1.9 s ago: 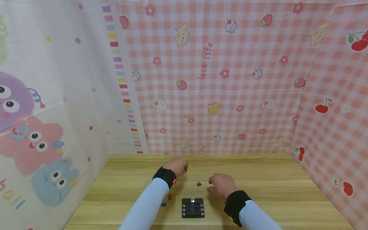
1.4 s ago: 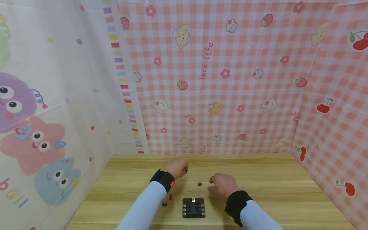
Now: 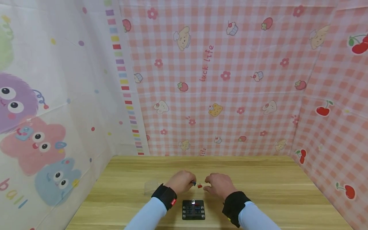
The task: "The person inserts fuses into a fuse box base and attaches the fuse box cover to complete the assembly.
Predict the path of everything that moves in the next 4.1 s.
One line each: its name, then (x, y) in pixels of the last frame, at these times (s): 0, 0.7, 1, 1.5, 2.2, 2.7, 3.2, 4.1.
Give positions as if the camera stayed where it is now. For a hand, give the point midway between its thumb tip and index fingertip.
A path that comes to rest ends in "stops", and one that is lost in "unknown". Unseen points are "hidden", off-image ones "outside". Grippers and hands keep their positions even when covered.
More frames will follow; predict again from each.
blue blade fuse: (194, 183) (198, 185) (199, 186) (201, 185) (200, 186) (200, 186) (202, 188) (202, 189)
left hand: (193, 181) (198, 179) (200, 178) (201, 178) (202, 178) (201, 180) (198, 180) (194, 185)

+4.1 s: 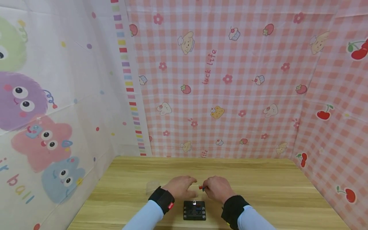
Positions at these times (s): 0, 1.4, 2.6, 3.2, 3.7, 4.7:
blue blade fuse: (204, 190) (203, 192) (198, 205) (198, 209) (197, 210) hidden
left hand: (196, 185) (192, 205) (190, 208) stops
right hand: (203, 186) (201, 190) (198, 201) (197, 205) (197, 207) (197, 208)

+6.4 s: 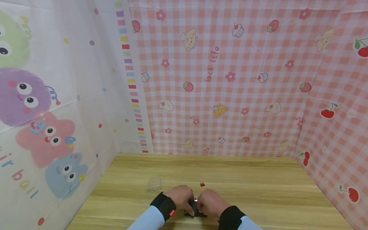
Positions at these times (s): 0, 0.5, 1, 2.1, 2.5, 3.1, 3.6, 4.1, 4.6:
left hand: (191, 206) (191, 206) (191, 206) (192, 206) (191, 207) (191, 206) (191, 207) (192, 199) (190, 187)
right hand: (198, 206) (198, 206) (198, 205) (198, 206) (198, 207) (198, 207) (198, 207) (201, 197) (206, 191)

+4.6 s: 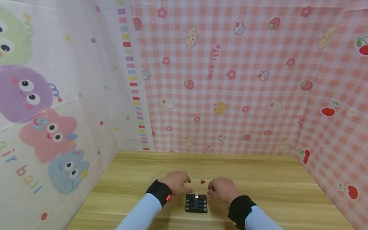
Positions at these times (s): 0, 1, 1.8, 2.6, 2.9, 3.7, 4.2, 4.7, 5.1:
left hand: (191, 184) (188, 178) (182, 182) (177, 188) stops

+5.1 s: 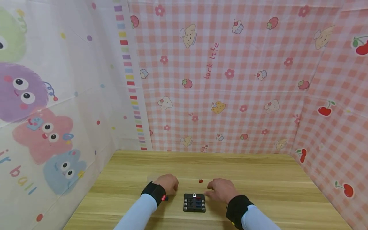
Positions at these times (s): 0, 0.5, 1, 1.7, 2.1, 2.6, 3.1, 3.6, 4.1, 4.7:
red blade fuse: hidden hidden hidden (175, 191) (175, 192) (175, 191) (176, 189) (177, 187) (180, 185) (183, 184)
left hand: (174, 189) (174, 188) (174, 189) (174, 189) (174, 188) (174, 189) (175, 187) (176, 184) (179, 183) (182, 183)
right hand: (205, 189) (204, 188) (204, 188) (204, 189) (204, 189) (204, 190) (204, 190) (203, 190) (201, 194) (200, 198)

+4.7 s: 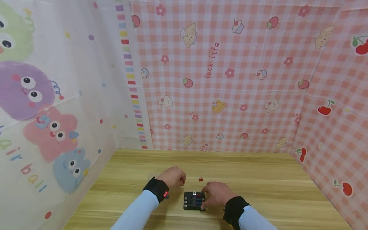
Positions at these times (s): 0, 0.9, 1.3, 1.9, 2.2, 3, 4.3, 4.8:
red blade fuse: (183, 182) (187, 182) (188, 183) (189, 186) (190, 188) (191, 194) stops
left hand: (182, 181) (187, 181) (187, 181) (188, 184) (189, 186) (190, 190) stops

